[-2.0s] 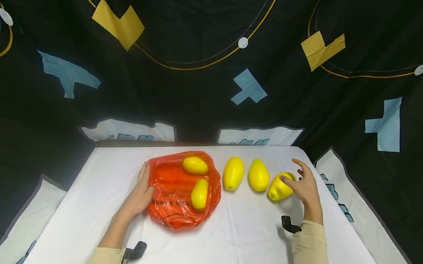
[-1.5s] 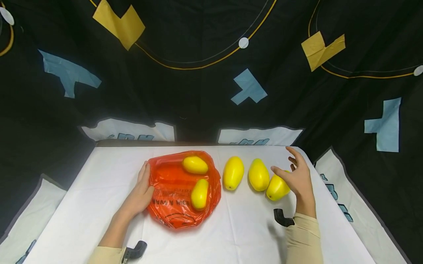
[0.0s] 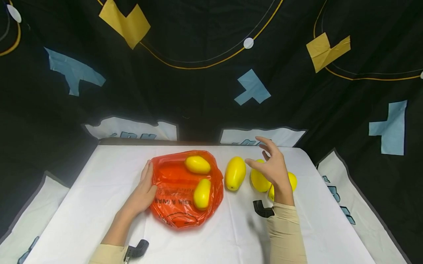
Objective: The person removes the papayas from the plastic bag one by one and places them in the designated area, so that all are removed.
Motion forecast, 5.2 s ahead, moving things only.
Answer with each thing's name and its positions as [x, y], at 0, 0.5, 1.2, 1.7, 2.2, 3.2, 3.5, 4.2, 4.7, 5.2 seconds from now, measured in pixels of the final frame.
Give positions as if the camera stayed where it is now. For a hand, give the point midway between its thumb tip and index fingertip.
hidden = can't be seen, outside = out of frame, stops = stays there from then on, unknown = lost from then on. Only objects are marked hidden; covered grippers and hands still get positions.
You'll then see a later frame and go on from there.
yellow oval papaya: [198, 165] [198, 165] [198, 165] [198, 165] [198, 165] [197, 165] [196, 165] [192, 168] stops
right hand: [246, 149] [235, 147] [220, 148] [212, 148] [203, 150] [193, 157] [193, 159] [187, 168] [185, 174] [183, 174]

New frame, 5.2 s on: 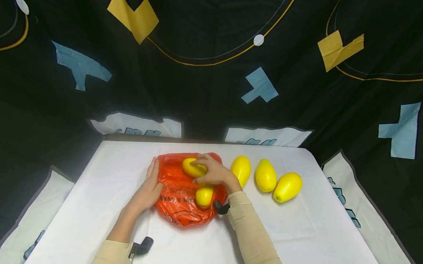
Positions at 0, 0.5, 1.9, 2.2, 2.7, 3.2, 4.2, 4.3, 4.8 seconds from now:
yellow oval papaya: [194, 167] [192, 171] [196, 168] [199, 167] [209, 163] [217, 163] [231, 168] [232, 169] [236, 176]
right hand: [188, 172] [186, 174] [187, 174] [190, 172] [200, 168] [209, 168] [222, 172] [223, 173] [228, 181]

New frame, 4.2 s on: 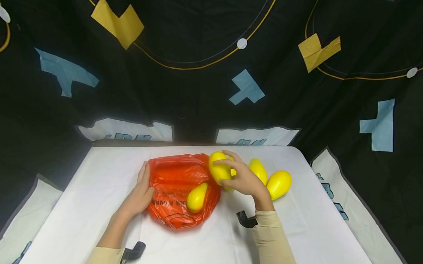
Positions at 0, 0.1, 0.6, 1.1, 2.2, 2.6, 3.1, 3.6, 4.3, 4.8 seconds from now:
yellow oval papaya: [220, 168] [221, 169] [226, 175] [233, 182] [232, 195] [234, 202] [235, 204] [241, 203] stops
right hand: [212, 173] [213, 173] [218, 181] [224, 187] [225, 200] [225, 205] [227, 207] [232, 197] [227, 178] [214, 173]

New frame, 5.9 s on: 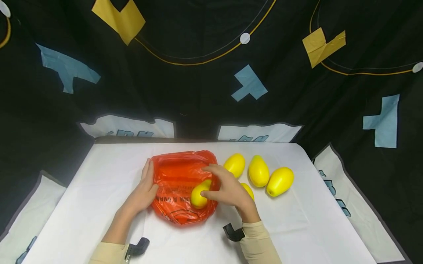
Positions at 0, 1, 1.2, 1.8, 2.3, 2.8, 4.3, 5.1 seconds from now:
yellow tapered papaya: [200, 194] [198, 194] [197, 195] [195, 196] [194, 195] [198, 189] [246, 177] [263, 186]
right hand: [196, 180] [184, 187] [184, 190] [185, 197] [185, 198] [188, 192] [236, 178] [254, 185]

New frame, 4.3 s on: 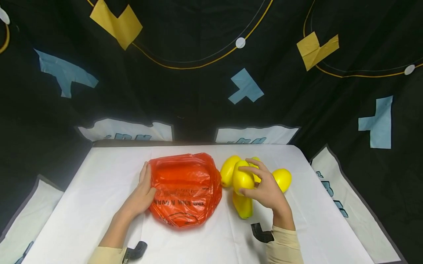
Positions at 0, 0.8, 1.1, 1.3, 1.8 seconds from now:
yellow tapered papaya: [243, 178] [260, 187] [262, 193] [261, 197] [260, 203]
right hand: [233, 179] [251, 187] [253, 191] [252, 196] [250, 201]

